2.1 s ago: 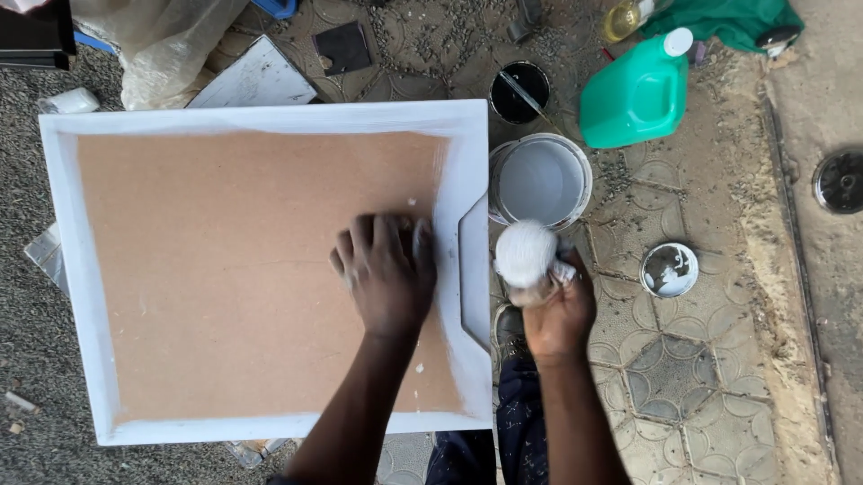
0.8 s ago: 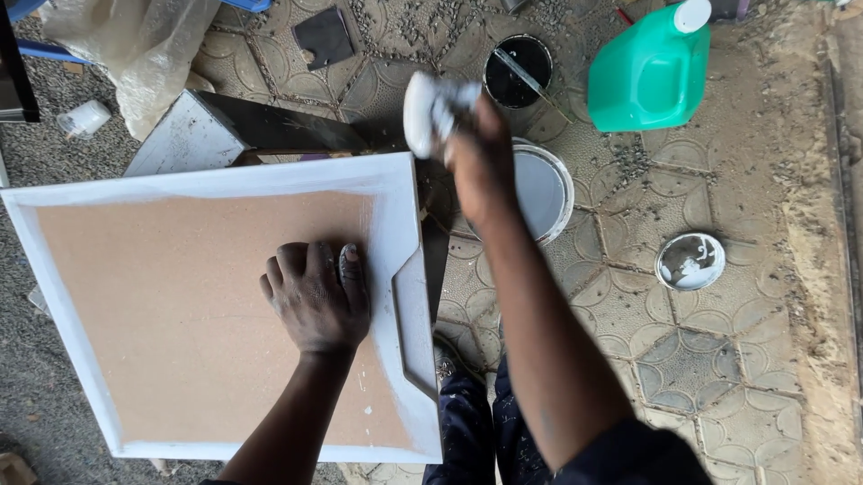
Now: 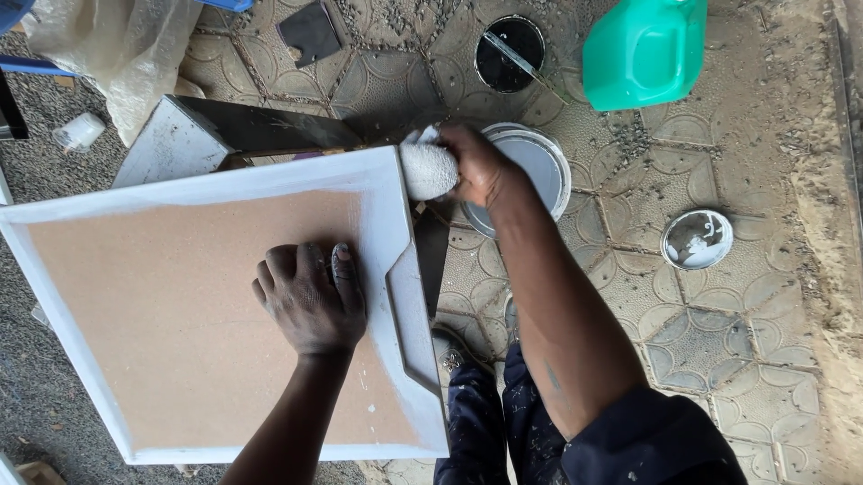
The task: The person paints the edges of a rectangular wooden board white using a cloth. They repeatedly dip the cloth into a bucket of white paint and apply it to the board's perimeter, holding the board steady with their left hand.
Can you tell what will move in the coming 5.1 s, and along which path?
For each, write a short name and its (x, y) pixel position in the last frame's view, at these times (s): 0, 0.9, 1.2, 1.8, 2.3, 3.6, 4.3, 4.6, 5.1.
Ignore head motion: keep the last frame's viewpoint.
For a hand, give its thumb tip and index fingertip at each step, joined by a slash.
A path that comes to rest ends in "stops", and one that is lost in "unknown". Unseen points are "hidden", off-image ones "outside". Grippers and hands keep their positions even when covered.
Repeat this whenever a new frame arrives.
white paint-soaked cloth wad: (427, 168) (443, 318) (435, 253) (414, 312) (473, 236) (459, 254) (392, 301) (408, 266) (406, 267)
left hand: (340, 248)/(325, 272) (332, 246)/(328, 268) (334, 244)/(327, 262) (326, 249)/(331, 257) (330, 252)/(330, 260) (337, 245)/(328, 256) (323, 253)/(325, 263) (327, 252)/(327, 262) (330, 249)/(331, 258)
right hand: (420, 130)/(408, 138) (433, 287)/(419, 279) (428, 270)/(429, 235) (418, 331)/(404, 320) (474, 224)/(496, 221) (461, 252)/(457, 252) (411, 299)/(407, 296) (419, 306)/(404, 291) (417, 276)/(412, 265)

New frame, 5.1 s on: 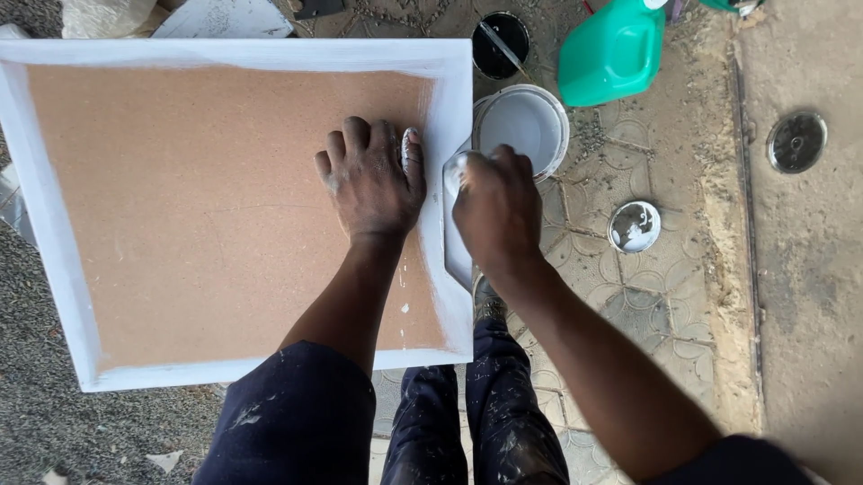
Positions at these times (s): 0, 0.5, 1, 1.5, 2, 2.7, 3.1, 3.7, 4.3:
white paint-soaked cloth wad: (462, 171) (457, 187) (462, 263) (493, 148) (461, 186) (481, 140) (466, 223) (505, 125) (479, 200)
left hand: (413, 129)/(395, 153) (412, 128)/(396, 148) (414, 131)/(399, 147) (387, 211)/(377, 195) (395, 232)/(357, 198) stops
right hand: (471, 182)/(470, 169) (470, 207)/(459, 200) (485, 272)/(468, 266) (497, 162)/(487, 151) (475, 193)/(470, 194) (481, 129)/(495, 104) (465, 220)/(462, 197) (501, 113)/(526, 91) (478, 206)/(476, 185)

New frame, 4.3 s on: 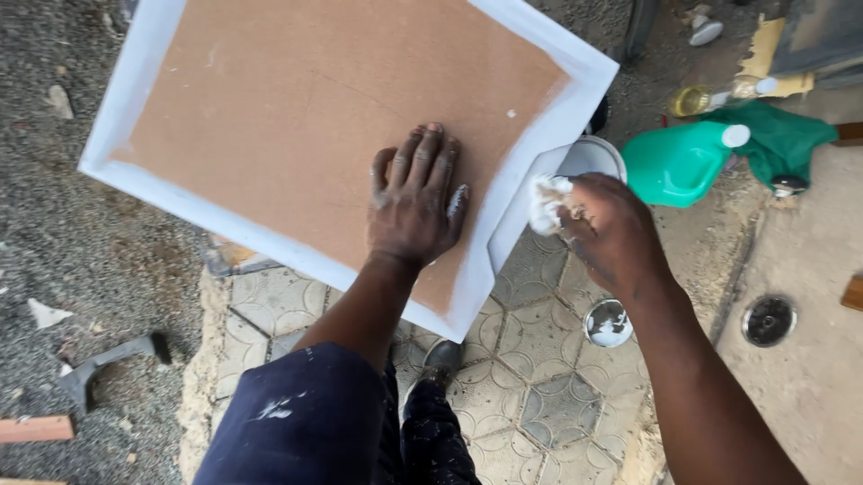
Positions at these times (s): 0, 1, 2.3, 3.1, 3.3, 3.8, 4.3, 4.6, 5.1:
white paint-soaked cloth wad: (550, 203) (544, 178) (544, 177) (531, 217) (490, 266) (532, 246) (644, 83) (569, 172) (509, 274)
right hand: (549, 207)/(554, 190) (560, 187)/(549, 192) (558, 191)/(553, 195) (541, 218)/(532, 192) (515, 277)/(486, 255) (529, 255)/(520, 240) (632, 84)/(670, 55) (546, 185)/(558, 167) (522, 273)/(507, 269)

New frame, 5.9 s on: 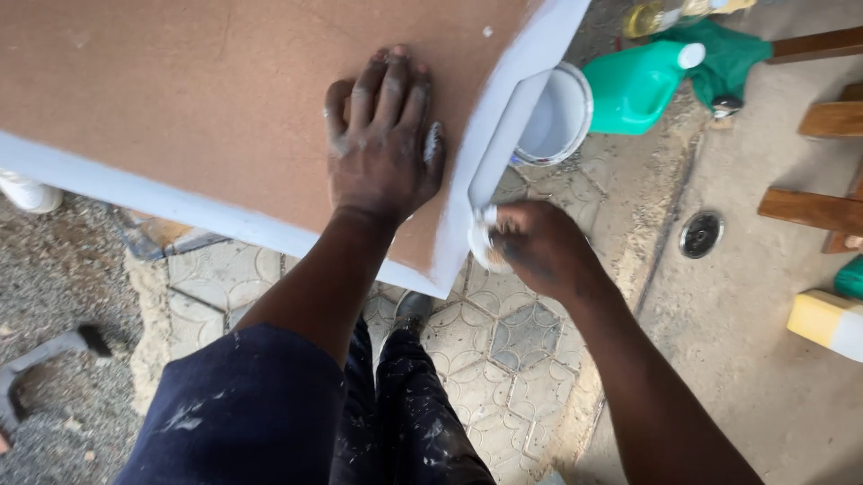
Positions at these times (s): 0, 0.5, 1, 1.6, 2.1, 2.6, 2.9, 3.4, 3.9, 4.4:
white paint-soaked cloth wad: (487, 238) (562, 173) (540, 104) (536, 121) (532, 135) (535, 131) (551, 133) (549, 161) (499, 174) (516, 230)
left hand: (444, 125)/(426, 65) (444, 81)/(416, 71) outside/(412, 41) (429, 3)/(407, 45) (432, 5)/(409, 38) (431, 1)/(409, 40) (432, 1)/(413, 38) (434, 1)/(416, 42) (445, 5)/(419, 41) (442, 6)/(418, 42)
right hand: (498, 237)/(486, 216) (569, 158)/(588, 162) (534, 113)/(534, 102) (527, 104)/(527, 110) (537, 113)/(534, 118) (535, 119)/(533, 120) (561, 110)/(551, 112) (554, 164)/(553, 139) (516, 216)/(494, 184) (550, 250)/(520, 238)

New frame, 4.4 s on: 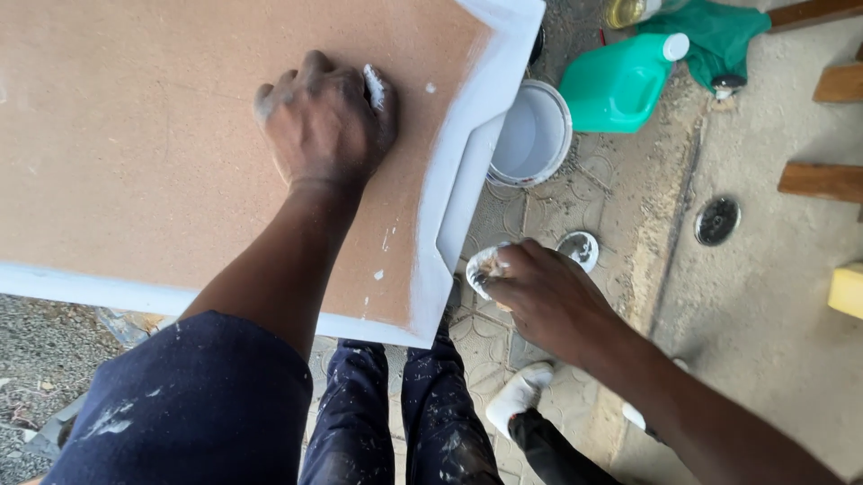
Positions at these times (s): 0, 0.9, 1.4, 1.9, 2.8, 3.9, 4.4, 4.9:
white paint-soaked cloth wad: (488, 272) (453, 238) (474, 194) (502, 160) (536, 97) (485, 279) (477, 149) (459, 112)
right hand: (525, 290)/(492, 280) (488, 266)/(475, 275) (490, 206)/(471, 187) (517, 141)/(499, 144) (536, 108)/(554, 101) (479, 287)/(464, 267) (475, 154)/(481, 134) (460, 154)/(452, 120)

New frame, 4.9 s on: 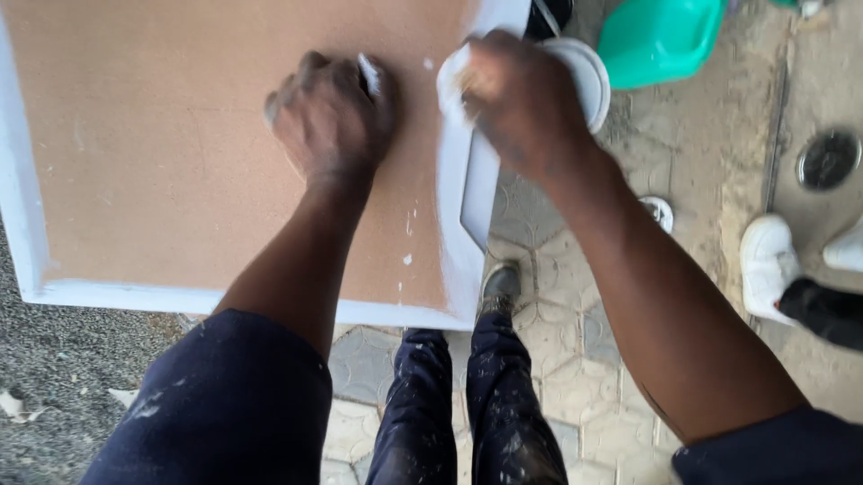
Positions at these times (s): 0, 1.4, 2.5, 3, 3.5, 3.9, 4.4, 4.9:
white paint-soaked cloth wad: (461, 84) (500, 314) (482, 321) (511, 339) (489, 296) (490, 311) (571, 52) (540, 59)
left hand: (366, 65)/(359, 110) (410, 134)/(353, 68) (426, 166)/(346, 67) (428, 167)/(351, 66) (441, 190)/(353, 66) stops
right hand: (470, 127)/(456, 94) (495, 307)/(496, 292) (492, 297)/(486, 297) (505, 336)/(503, 328) (489, 277)/(468, 279) (501, 300)/(485, 287) (569, 54)/(575, 28) (555, 83)/(544, 40)

